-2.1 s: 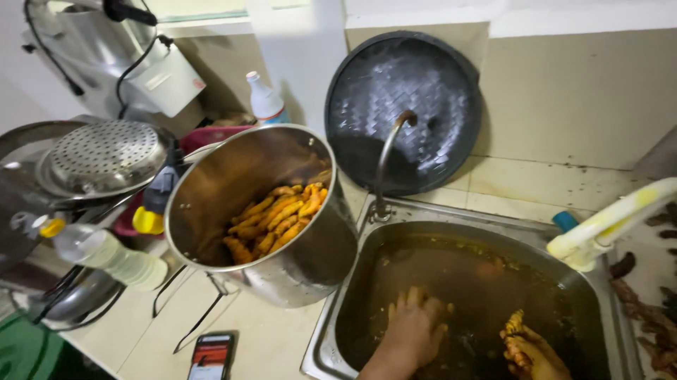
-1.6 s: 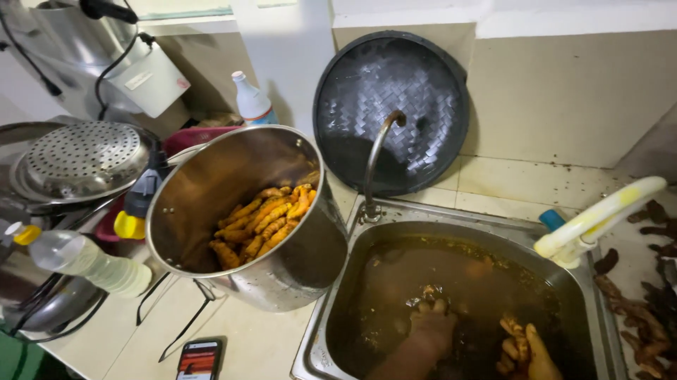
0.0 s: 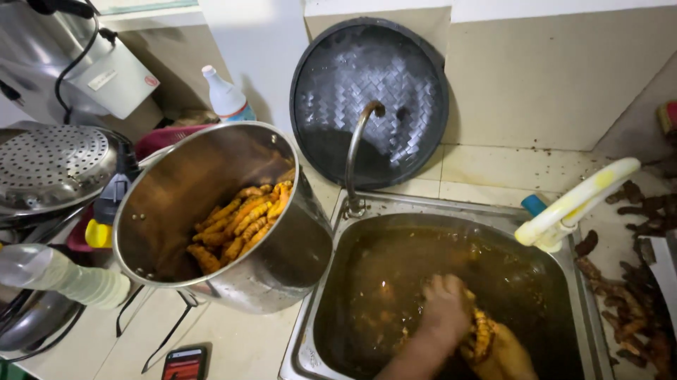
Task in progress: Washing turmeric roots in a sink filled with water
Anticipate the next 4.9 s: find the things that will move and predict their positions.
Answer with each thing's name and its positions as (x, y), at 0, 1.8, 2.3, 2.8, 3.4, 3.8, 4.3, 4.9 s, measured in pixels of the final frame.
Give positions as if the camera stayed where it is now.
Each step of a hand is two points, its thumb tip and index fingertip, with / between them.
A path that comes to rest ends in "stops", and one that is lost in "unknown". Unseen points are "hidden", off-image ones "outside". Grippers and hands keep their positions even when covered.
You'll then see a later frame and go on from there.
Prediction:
knobbly orange turmeric root: (481, 332) (486, 336) (490, 322) (483, 309) (482, 333) (472, 321) (481, 327) (481, 349)
dark scouring pad: hidden hidden (450, 299) (498, 318) (464, 309) (449, 308) (431, 307) (478, 318)
left hand: (467, 307)/(463, 293) (482, 326)/(466, 315) (463, 311)/(443, 295) (498, 332)/(485, 316) (463, 319)/(457, 296) (450, 327)/(458, 313) (444, 313)/(432, 301) (470, 332)/(468, 303)
right hand: (484, 317)/(469, 307) (481, 333)/(474, 313) (487, 322)/(484, 305) (486, 344)/(485, 330) (488, 302)/(466, 309) (480, 305)/(463, 319) (488, 304)/(467, 293) (471, 327)/(468, 310)

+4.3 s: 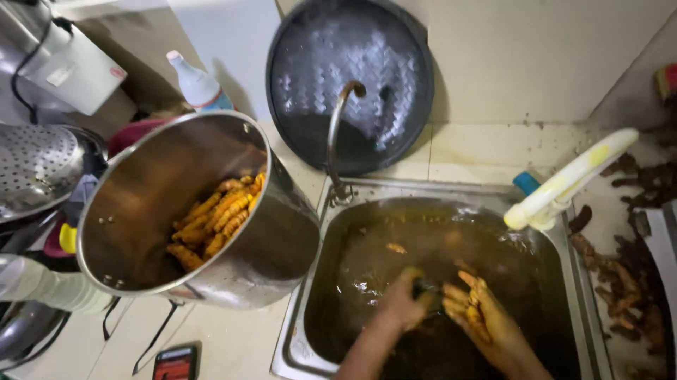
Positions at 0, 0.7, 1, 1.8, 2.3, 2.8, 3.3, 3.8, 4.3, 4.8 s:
knobbly orange turmeric root: (475, 306) (477, 326) (476, 295) (461, 319) (463, 317) (480, 304) (476, 293) (472, 303) (476, 295) (473, 303)
dark scouring pad: (425, 289) (472, 297) hidden hidden hidden (449, 316) (470, 300) stops
left hand: (438, 294)/(426, 283) (465, 311)/(462, 283) (413, 293)/(394, 258) (460, 300)/(450, 286) (455, 293)/(449, 283) (455, 310)/(443, 299) (462, 308)/(462, 288) (456, 305)/(453, 288) (434, 293)/(421, 273) (453, 304)/(458, 286)
right hand: (482, 283)/(461, 273) (466, 305)/(463, 289) (488, 281)/(475, 278) (464, 290)/(455, 296) (464, 291)/(457, 301) (488, 287)/(474, 280) (481, 286)/(471, 282) (482, 281)/(469, 283) (500, 276)/(471, 277) (479, 283)/(464, 284)

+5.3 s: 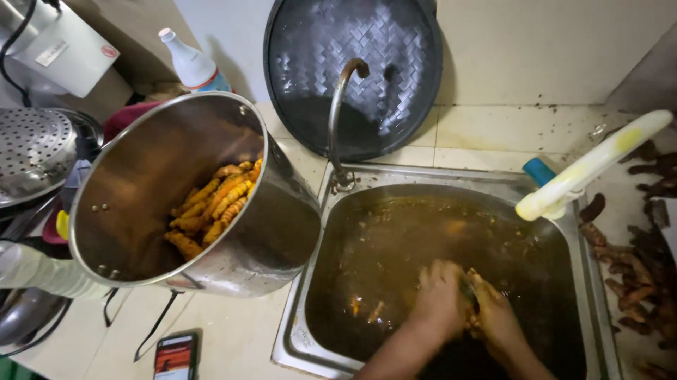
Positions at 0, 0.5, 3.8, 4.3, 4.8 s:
knobbly orange turmeric root: (474, 308) (463, 283) hidden (476, 284) (463, 292)
thin bent metal wire: hidden hidden (540, 108) (419, 251) (465, 256)
left hand: (460, 303)/(461, 275) (409, 287)/(407, 268) (468, 108)/(491, 93) (422, 308)/(418, 261) (432, 316)/(442, 301)
right hand: (476, 278)/(467, 289) (466, 281)/(460, 266) unknown

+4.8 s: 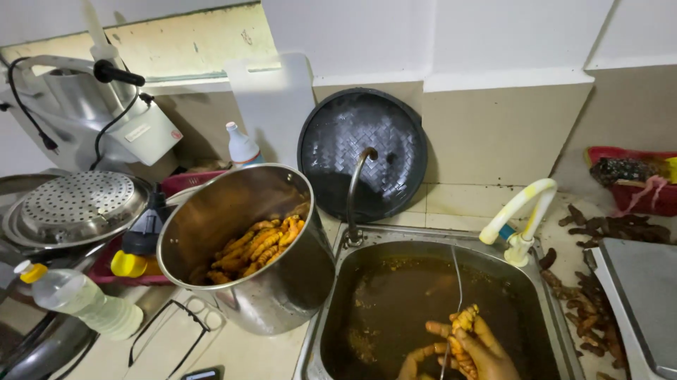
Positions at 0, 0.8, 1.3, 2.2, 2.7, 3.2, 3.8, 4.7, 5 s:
knobbly orange turmeric root: (461, 338) (470, 328) (503, 331) (502, 331) (507, 333) (506, 333) (497, 328) (473, 331) (472, 335)
thin bent metal wire: (459, 308) (429, 284) (458, 347) (479, 341) (481, 335) (480, 328) (461, 326) (390, 379) outside
left hand: (436, 366)/(444, 353) (429, 297)/(441, 278) (453, 366)/(481, 338) (449, 373)/(476, 336) (452, 368)/(474, 330) (451, 361)/(473, 325) (433, 359)/(464, 318) (448, 361)/(460, 340) (445, 364)/(457, 342)
right hand: (460, 335)/(451, 319) (468, 337)/(462, 320) (490, 352)/(486, 316) (485, 351)/(487, 328) (484, 345)/(491, 328) (488, 342)/(489, 330) (486, 342)/(484, 317) (466, 346)/(455, 328) (464, 346)/(460, 337)

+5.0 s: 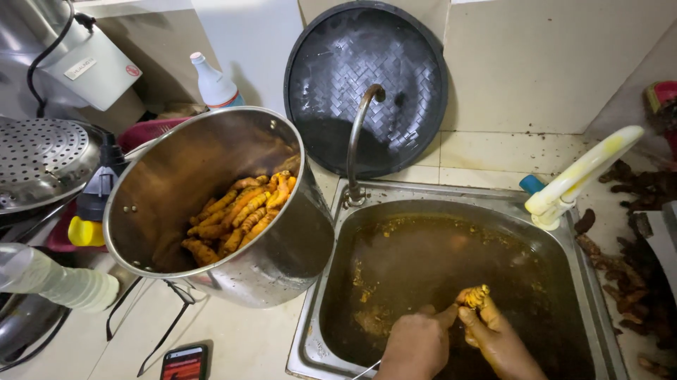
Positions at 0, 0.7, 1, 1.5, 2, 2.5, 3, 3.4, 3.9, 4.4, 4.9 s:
knobbly orange turmeric root: (473, 299) (478, 298) (480, 297) (482, 292) (456, 308) (465, 291) (465, 295) (466, 292) (480, 289) stops
thin bent metal wire: (378, 363) (375, 362) (369, 348) (362, 328) (356, 314) (370, 323) (372, 341) (375, 343) (375, 344) (387, 342) (350, 306)
left hand: (442, 333)/(457, 310) (442, 335)/(458, 312) (441, 335)/(457, 300) (442, 331)/(455, 295) (398, 308)/(400, 313) (430, 311)/(424, 314) (436, 319)/(431, 324) (436, 318)/(435, 319) (443, 317)/(440, 318) (454, 314)/(453, 310) (399, 281)/(402, 288)
right hand: (462, 310)/(459, 299) (465, 314)/(461, 297) (464, 308)/(464, 295) (464, 301)/(464, 294) (455, 311)/(459, 316) (459, 313)/(449, 281) (458, 311)/(450, 286) (458, 304)/(453, 286) (465, 301)/(468, 280) (472, 298)/(478, 286) (488, 295)/(481, 289)

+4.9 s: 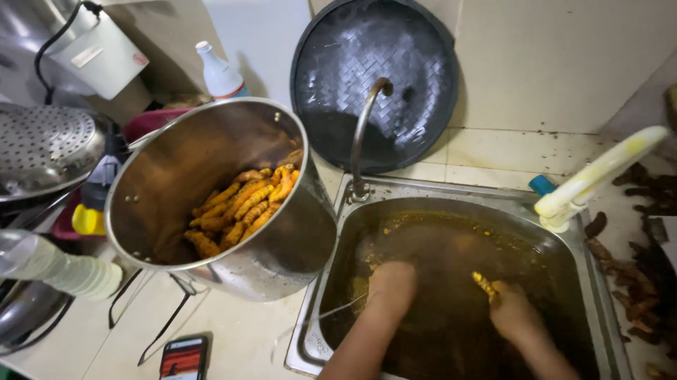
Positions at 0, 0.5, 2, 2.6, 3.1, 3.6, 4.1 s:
knobbly orange turmeric root: (488, 288) (476, 298) (485, 304) (490, 300) (493, 304) (497, 309) (483, 283)
thin bent metal wire: (352, 302) (367, 322) (371, 345) (368, 345) (368, 344) (375, 345) (373, 312)
left hand: (402, 279)/(404, 285) (433, 302)/(429, 302) (450, 319)/(442, 334) (453, 320)/(445, 334) (458, 321)/(455, 336) (460, 318)/(449, 332) (432, 286)/(431, 286)
right hand: (492, 295)/(485, 289) (481, 300)/(466, 284) (472, 316)/(463, 300) (474, 318)/(465, 295) (477, 318)/(464, 298) (480, 312)/(472, 301) (476, 301)/(480, 281)

